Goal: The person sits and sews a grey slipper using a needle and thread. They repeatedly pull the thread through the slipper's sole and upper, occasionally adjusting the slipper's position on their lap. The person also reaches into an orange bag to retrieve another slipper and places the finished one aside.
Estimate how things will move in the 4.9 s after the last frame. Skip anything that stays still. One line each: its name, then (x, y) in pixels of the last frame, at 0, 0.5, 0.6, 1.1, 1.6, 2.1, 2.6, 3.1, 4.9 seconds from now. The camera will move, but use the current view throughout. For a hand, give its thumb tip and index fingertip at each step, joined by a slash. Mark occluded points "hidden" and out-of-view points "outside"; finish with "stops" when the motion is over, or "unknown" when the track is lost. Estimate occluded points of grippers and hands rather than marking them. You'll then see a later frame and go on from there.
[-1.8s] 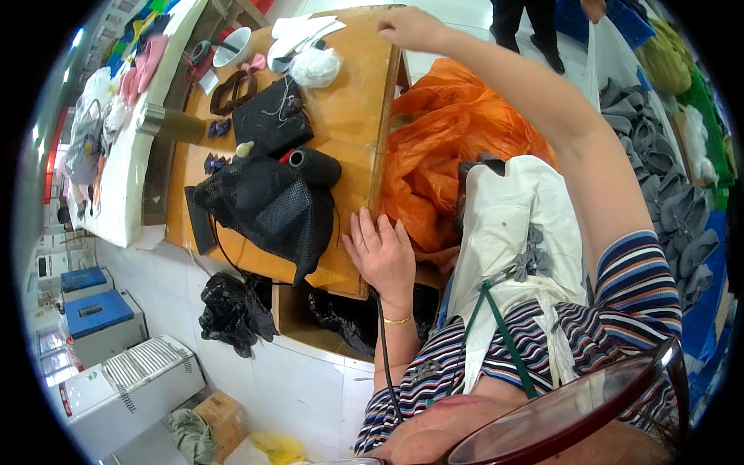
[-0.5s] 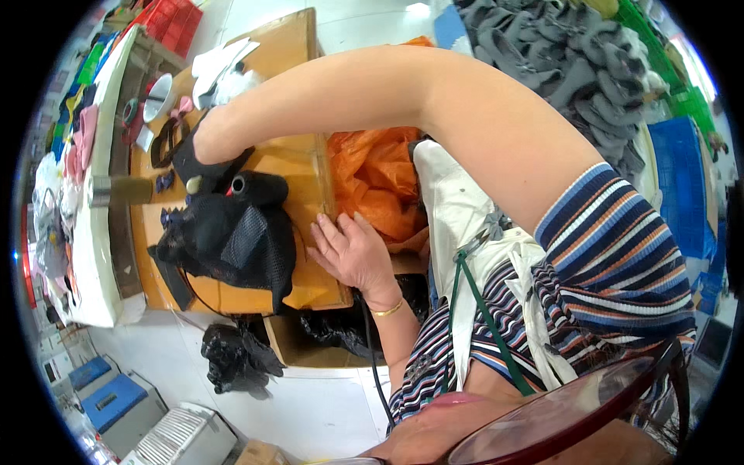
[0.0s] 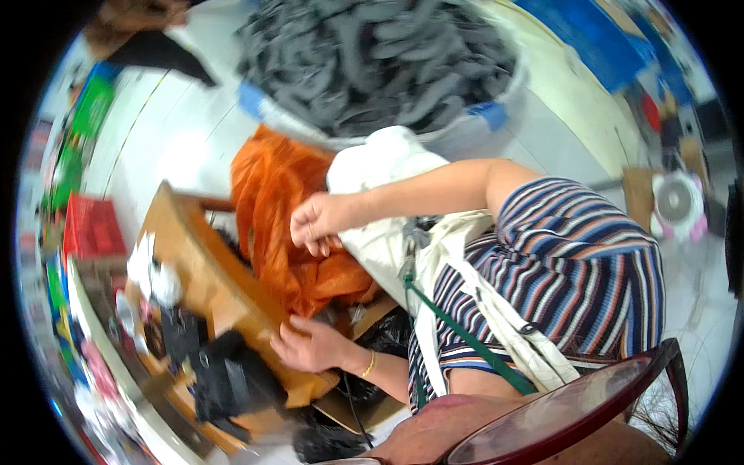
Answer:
grey fabric bow: hidden hidden hidden hidden hidden hidden (367, 233) (362, 235) (392, 254)
needle with grey thread: (294, 229) (359, 243) (361, 219) (306, 177) (379, 142) (384, 192) (374, 220) (368, 223) (389, 248)
left hand: (291, 318)/(283, 325) (364, 252)/(369, 253) (352, 252)/(359, 254) (339, 271)/(345, 270) (365, 284)/(368, 283) (390, 241)/(384, 245) (368, 236)/(361, 244) (357, 239)/(353, 240) (384, 261)/(380, 249)
right hand: (296, 239)/(302, 246) (356, 229)/(359, 234) (366, 203)/(367, 208) (288, 129)/(280, 129) (375, 127)/(371, 123) (386, 195)/(383, 191) (384, 226)/(382, 218) (376, 229)/(378, 224) (402, 241)/(394, 243)

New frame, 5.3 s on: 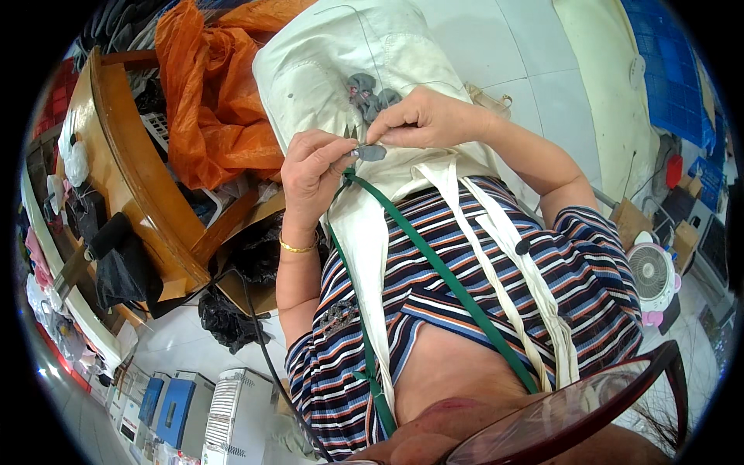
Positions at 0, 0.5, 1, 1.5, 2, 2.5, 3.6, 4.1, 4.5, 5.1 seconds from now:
grey fabric bow: (364, 152) (367, 159) (366, 152) (364, 160) (348, 145) (353, 122) hidden outside (457, 33) (456, 42)
needle with grey thread: (362, 143) (362, 150) (361, 143) (362, 146) (348, 142) (346, 139) (313, 94) (261, 106) (456, 11) (462, 23)
left hand: (353, 158)/(352, 143) (360, 165)/(357, 152) (358, 158)/(355, 147) (369, 162)/(368, 153) (362, 145)/(356, 139) (343, 131)/(344, 121) (307, 90)/(311, 85) (256, 108)/(264, 108) (283, 89)/(287, 91) (334, 75)/(320, 75)
right hand: (386, 142)/(371, 142) (379, 151)/(371, 152) (374, 147)/(372, 148) (372, 158)/(354, 137) (375, 150)/(373, 145) (454, 19)/(456, 36) unknown

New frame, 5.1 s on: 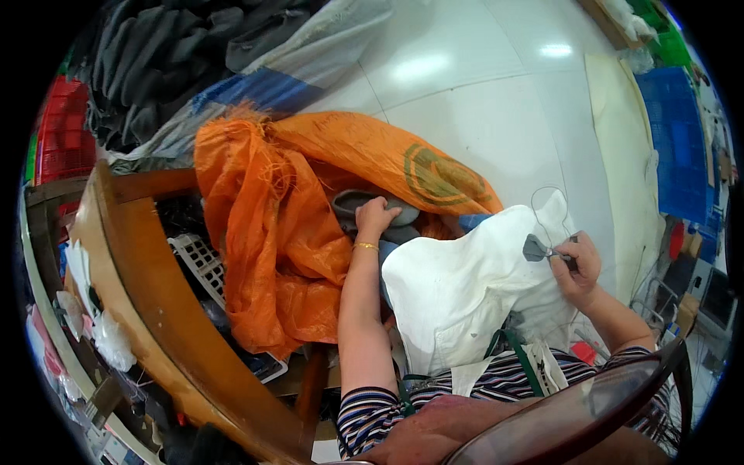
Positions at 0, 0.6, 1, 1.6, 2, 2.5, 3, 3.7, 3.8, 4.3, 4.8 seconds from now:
grey slipper: (372, 208) (385, 321) (446, 317) (460, 329) (472, 294) (604, 257) (636, 278) (455, 282) (458, 278) (459, 285) (464, 288)
grey fabric bow: (548, 252) (518, 222) (468, 340) (442, 323) (459, 301) (592, 271) (624, 297) (440, 288) (445, 283) (452, 288) (456, 291)
needle with grey thread: (553, 234) (513, 286) (477, 324) (469, 317) (634, 173) (705, 145) (686, 133) (602, 212) (594, 217) (498, 273) (472, 284)
left hand: (399, 211)/(383, 207) (373, 331)/(363, 314) (427, 336)/(426, 328) (440, 331)/(449, 312) (459, 289)/(466, 273) (609, 266)/(601, 242) (645, 289)/(636, 272) (441, 278)/(439, 264) (447, 273)/(442, 257) (452, 277)/(449, 264) (458, 281)/(456, 271)
right hand: (555, 256)/(560, 253) (523, 229)/(529, 228) (478, 336)/(475, 324) (470, 331)/(471, 317) (637, 173)/(632, 172) (719, 151)/(720, 154) (705, 129)/(706, 135) (609, 219)/(599, 213) (602, 221)/(592, 216) (502, 281)/(494, 276) (484, 292)/(480, 286)

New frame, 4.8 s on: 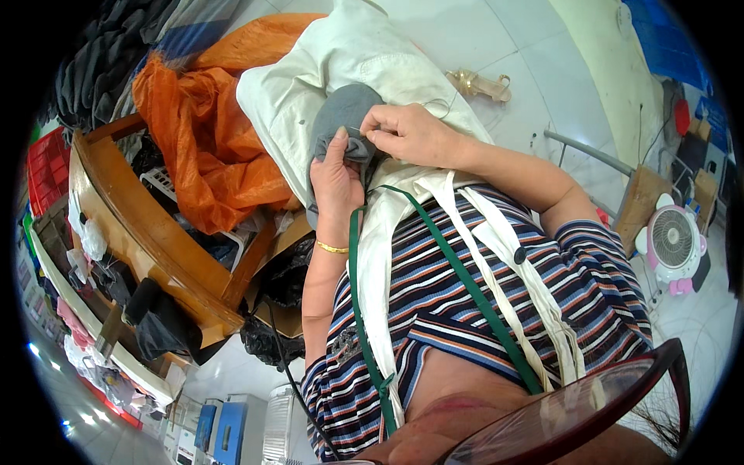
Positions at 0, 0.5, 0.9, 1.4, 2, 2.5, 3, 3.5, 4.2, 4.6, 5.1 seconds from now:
grey slipper: (344, 136) (344, 134) (343, 135) (341, 138) (331, 159) (282, 111) (343, 121) (350, 114) (338, 106) (342, 113) (342, 114)
grey fabric bow: (346, 146) (347, 147) (346, 147) (343, 149) (350, 147) (341, 127) (364, 140) (357, 141) (359, 141) (351, 137) (350, 140)
needle with grey thread: (356, 129) (360, 134) (356, 131) (355, 132) (352, 132) (365, 106) (482, 24) (433, 31) (364, 133) (380, 99) (453, 60)
left hand: (341, 131)/(343, 124) (341, 133)/(343, 125) (340, 132)/(341, 123) (341, 132)/(343, 123) (370, 140)/(368, 132) (354, 141)/(340, 133) (373, 153)/(358, 143) (361, 147)/(352, 134) (364, 151)/(361, 142) (347, 147)/(356, 142) (340, 143)/(357, 142)
right hand: (373, 136)/(372, 133) (373, 134)/(369, 133) (367, 133)/(365, 129) (366, 134)/(366, 129) (363, 130)/(363, 124) (367, 96)/(365, 109) (507, 7)/(507, 16) (435, 39)/(437, 37) (372, 142)/(377, 132) (389, 98)/(384, 101) (467, 44)/(457, 43)

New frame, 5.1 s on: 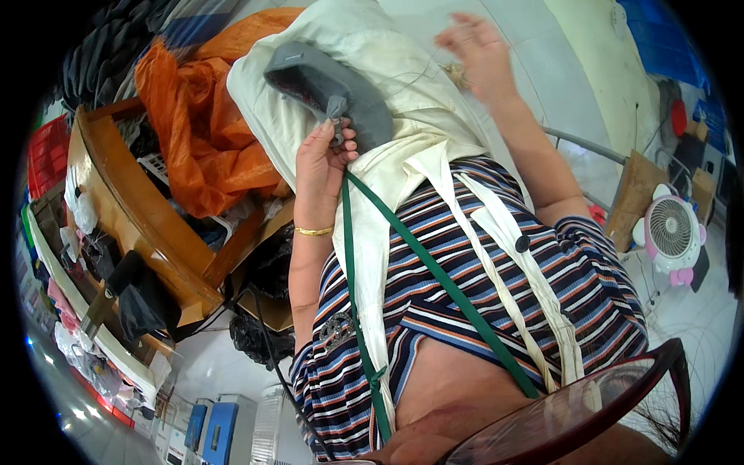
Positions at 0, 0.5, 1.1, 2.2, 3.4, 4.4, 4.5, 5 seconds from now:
grey fabric bow: (337, 120) (339, 122) (340, 121) (352, 114) (358, 122) (343, 139) (343, 139) (367, 137)
needle with grey thread: (441, 42) (348, 121) (347, 121) (361, 118) (355, 119) (347, 126) (348, 126) (390, 73)
left hand: (327, 123)/(344, 122) (327, 127)/(344, 123) (330, 127)/(343, 123) (353, 121)/(351, 118) (364, 132)/(358, 130) (358, 135)/(352, 133) (359, 136)/(352, 134) (363, 146)/(360, 134)
right hand: (455, 27)/(445, 26) (367, 125)/(359, 121) (366, 125)/(358, 120) (364, 123)/(363, 124) (360, 127)/(362, 114) (357, 137)/(369, 129) (358, 141)/(369, 132) (395, 58)/(393, 75)

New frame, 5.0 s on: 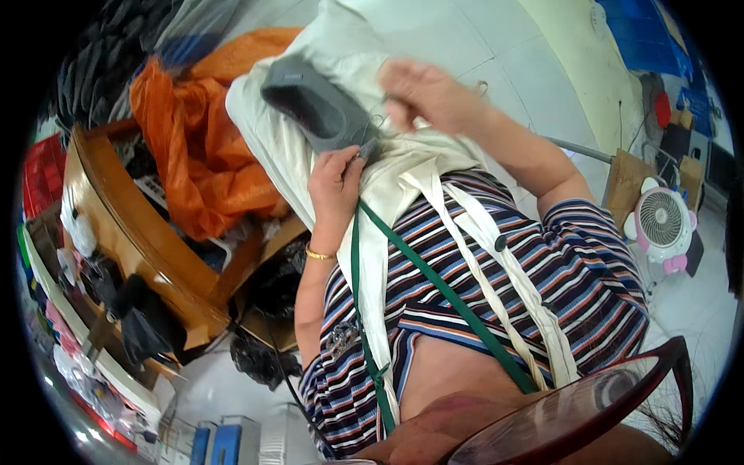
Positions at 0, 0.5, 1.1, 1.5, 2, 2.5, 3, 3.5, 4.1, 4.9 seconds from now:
grey slipper: (322, 109) (321, 114) (310, 114) (310, 122) (313, 123) (315, 124) (314, 123) (321, 117) (315, 119) (317, 128)
grey fabric bow: (362, 153) (354, 153) (346, 157) (348, 164) (348, 167) (351, 167) (350, 165) hidden hidden (344, 166)
needle with grey thread: (382, 91) (456, 21) (320, 127) (324, 120) (346, 155) (348, 158) (344, 156) (322, 148) (305, 145) (331, 61)
left hand: (359, 162)/(355, 151) (352, 162)/(347, 153) (343, 165)/(336, 155) (344, 177)/(339, 168) (340, 178)/(339, 169) (344, 178)/(341, 170) (346, 175)/(342, 167) (348, 175)/(345, 166) (340, 177)/(338, 170) (343, 175)/(335, 167)
right hand: (387, 77)/(385, 92) outside (335, 139)/(331, 136) (338, 138)/(336, 132) (359, 151)/(354, 148) (365, 154)/(358, 154) (356, 152)/(350, 151) (342, 162)/(339, 152) (311, 160)/(314, 160) (342, 58)/(334, 65)

